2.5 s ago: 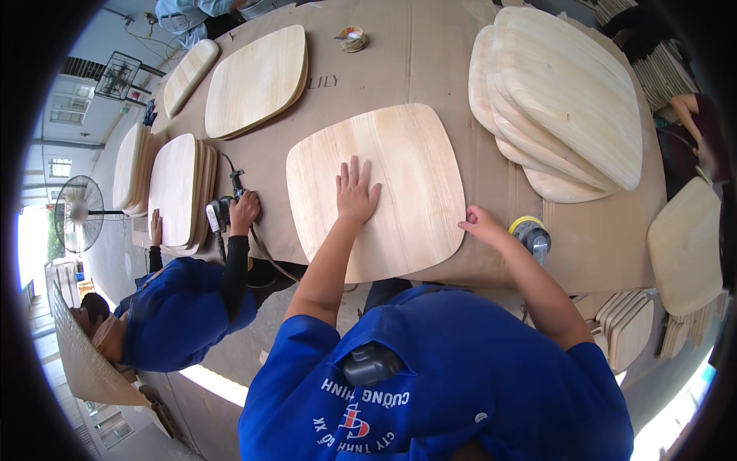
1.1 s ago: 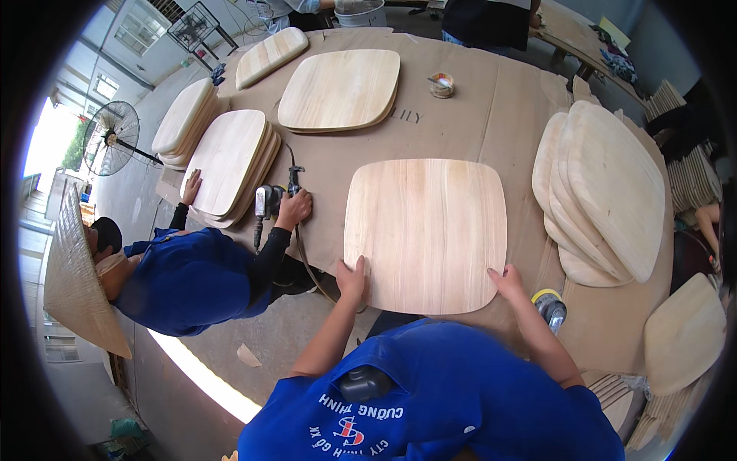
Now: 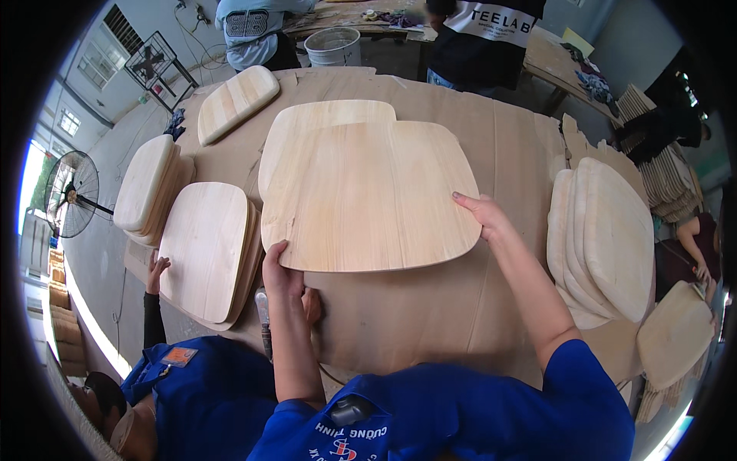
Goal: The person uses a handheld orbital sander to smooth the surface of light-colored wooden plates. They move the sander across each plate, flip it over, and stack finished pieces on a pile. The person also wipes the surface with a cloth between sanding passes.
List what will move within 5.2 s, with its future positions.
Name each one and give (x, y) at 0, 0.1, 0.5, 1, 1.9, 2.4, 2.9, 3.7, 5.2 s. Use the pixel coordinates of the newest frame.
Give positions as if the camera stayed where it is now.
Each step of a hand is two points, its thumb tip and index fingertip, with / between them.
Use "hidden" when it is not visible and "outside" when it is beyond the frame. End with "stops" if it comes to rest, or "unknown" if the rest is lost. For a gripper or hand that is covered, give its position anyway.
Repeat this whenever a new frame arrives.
light wooden plate: (371, 196) (359, 183) (327, 147) (350, 196) stops
light wooden plate with knots: (617, 236) (617, 236) (617, 236) (617, 236) (611, 237) (602, 275) (576, 293) (437, 284) (437, 287)
small white glue bottle: (448, 143) (448, 143) (448, 143) (448, 143) (448, 143) (448, 143) (448, 143) (448, 143) (494, 289)
left hand: (281, 241)/(287, 225) (283, 231)/(284, 217) (296, 191)/(293, 187) (341, 176)/(322, 176) (580, 238)/(556, 218) (574, 324)/(560, 316) (536, 272)/(526, 262) (400, 346)/(400, 338) (403, 351)/(416, 346)
right hand: (453, 192)/(451, 196) (433, 181)/(432, 184) (378, 153)/(382, 157) (458, 273)/(432, 264) (628, 300)/(634, 299) (598, 327)/(592, 317) (574, 353)/(569, 341) (499, 314)/(501, 313) (493, 270)/(489, 270)

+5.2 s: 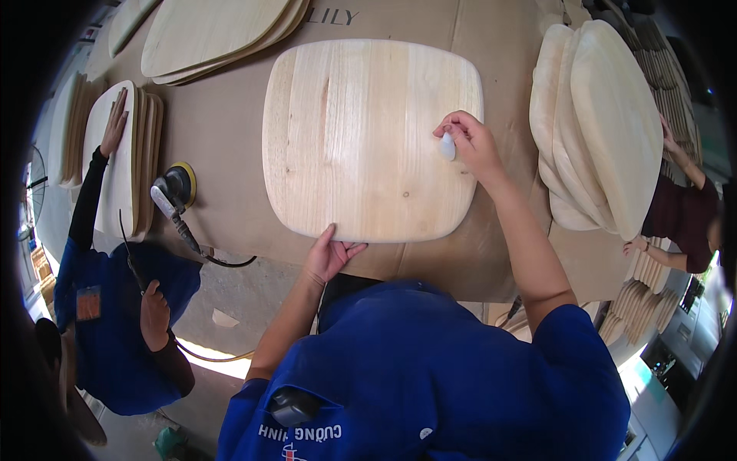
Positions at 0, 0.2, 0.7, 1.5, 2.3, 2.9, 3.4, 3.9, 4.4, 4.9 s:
small white glue bottle: (448, 145) (450, 145) (453, 222) (459, 229) (459, 234) (457, 231) (450, 220) (429, 223) (506, 197) (505, 214)
left hand: (330, 223)/(349, 215) (325, 216)/(343, 207) (325, 207)/(342, 196) (324, 208)/(340, 195) unknown
right hand: (448, 118)/(443, 117) (442, 145)/(439, 131) (446, 221)/(449, 208) (455, 227)/(456, 220) (455, 230)/(456, 223) (450, 225)/(452, 217) (438, 212)/(440, 202) (422, 218)/(420, 207) (493, 193)/(498, 188) (521, 259)/(549, 235)

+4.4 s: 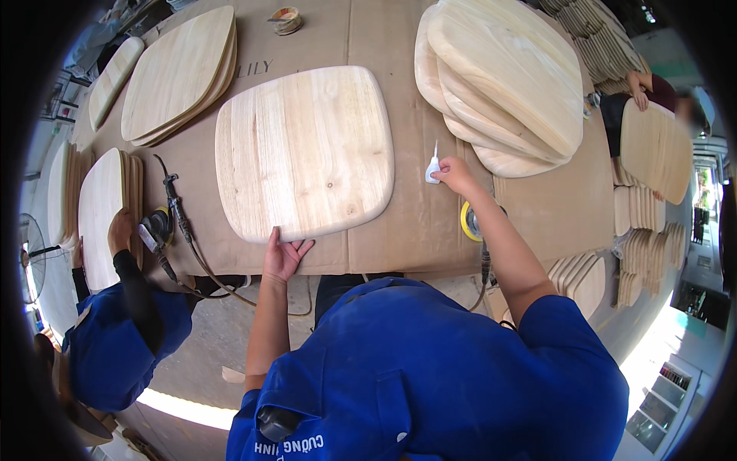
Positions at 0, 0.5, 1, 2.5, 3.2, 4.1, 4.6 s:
light wooden plate with knots: (305, 152) (305, 153) (307, 152) (306, 150) (304, 151) (253, 159) (190, 154)
orbital sander with yellow pad: (474, 221) (477, 216) (358, 212) (327, 197) (307, 180) (492, 216) (490, 208)
left hand: (274, 226)/(289, 216) (276, 226)/(291, 216) (277, 223)/(294, 213) (279, 222)/(294, 213) (278, 223)/(291, 213) (189, 219)/(189, 207) (125, 217)/(119, 207)
right hand: (431, 177)/(435, 171) (479, 227)/(499, 194) (387, 214)/(360, 195) (351, 199)/(325, 177) (315, 179)/(295, 164) (482, 222)/(490, 196) (488, 213)/(490, 190)

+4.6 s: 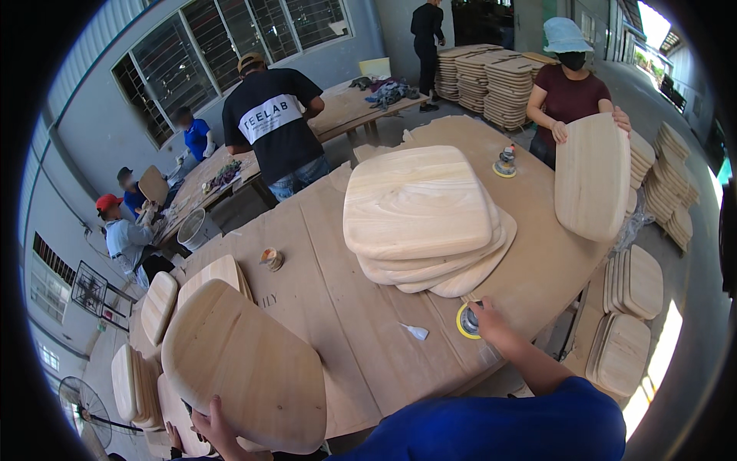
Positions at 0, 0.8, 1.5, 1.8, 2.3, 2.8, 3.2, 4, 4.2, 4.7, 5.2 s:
light wooden plate with knots: (244, 366) (320, 338) (344, 391) (343, 396) (343, 367) (345, 362) stops
small white glue bottle: (417, 332) (417, 330) (438, 302) (399, 298) (388, 313) (417, 326) (423, 324) (399, 318) (406, 320) (391, 322) (380, 325)
left hand: (210, 399)/(203, 395) (293, 406)/(280, 378) (320, 455)/(312, 438) (332, 460)/(324, 438) (387, 408)/(385, 389) (420, 376)/(421, 353) (400, 384)/(403, 361) (368, 324)/(364, 301) (343, 319)/(335, 299) (353, 338)/(340, 321) (313, 380)/(289, 377)
right hand: (480, 323)/(471, 306) (419, 334)/(423, 326) (439, 304)/(443, 294) (400, 304)/(401, 294) (393, 317)/(393, 309) (424, 331)/(425, 323) (431, 331)/(432, 324) (413, 327)/(415, 319) (420, 329)/(421, 321) (406, 327)/(407, 320) (394, 329)/(393, 323)

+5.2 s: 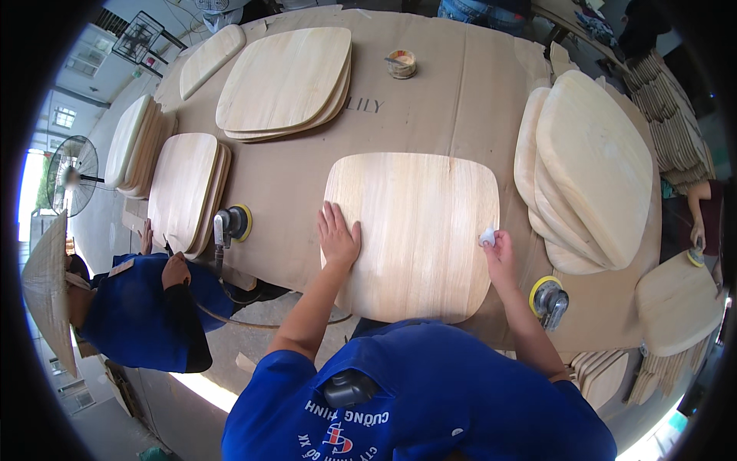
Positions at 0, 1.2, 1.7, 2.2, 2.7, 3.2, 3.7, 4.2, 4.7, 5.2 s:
small white glue bottle: (488, 236) (403, 58) stops
orbital sander with yellow pad: (548, 301) (548, 301) (544, 297) (545, 295) (460, 305) (380, 303) (466, 294) (351, 285) (344, 174) (327, 211)
left hand: (357, 225)/(332, 205) (382, 238)/(351, 215) (407, 237)/(380, 213) (383, 280)/(359, 259) (377, 282)/(368, 260) (338, 262)/(324, 244) (348, 268)/(334, 248) (330, 264)/(320, 248) (359, 288)/(332, 260) (357, 288)/(330, 260)
right hand: (484, 242)/(488, 235) (433, 120)/(432, 113) (540, 287)/(559, 263) (546, 303)/(564, 278) (473, 316)/(451, 297) (395, 303)/(368, 293) (477, 305)/(470, 282) (373, 289)/(348, 272) (354, 175)/(342, 150) (338, 209)/(323, 195)

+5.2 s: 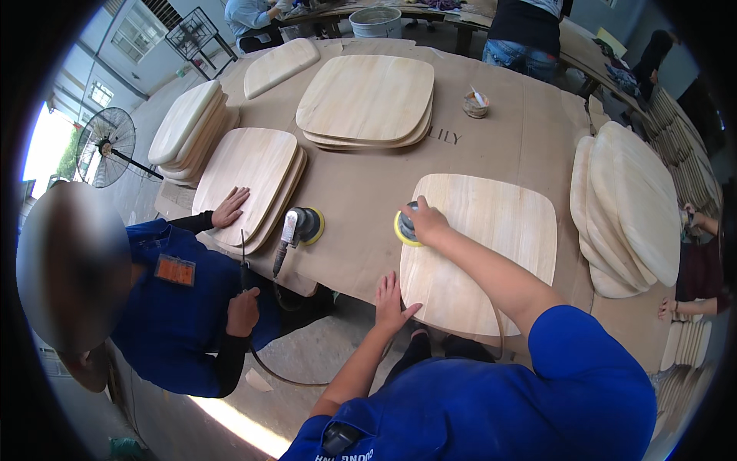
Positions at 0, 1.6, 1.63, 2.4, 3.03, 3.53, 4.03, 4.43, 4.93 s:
orbital sander with yellow pad: (410, 225) (492, 195) (497, 195) (446, 187) (542, 213) (535, 274) (529, 302) (543, 239) (513, 220)
right hand: (418, 226)/(403, 211) (501, 194)/(501, 166) (504, 194)/(506, 166) (446, 185)/(437, 169) (540, 215)/(547, 189) (536, 281)/(540, 255) (530, 315)/(530, 289) (544, 242)/(548, 216) (513, 224)/(515, 197)

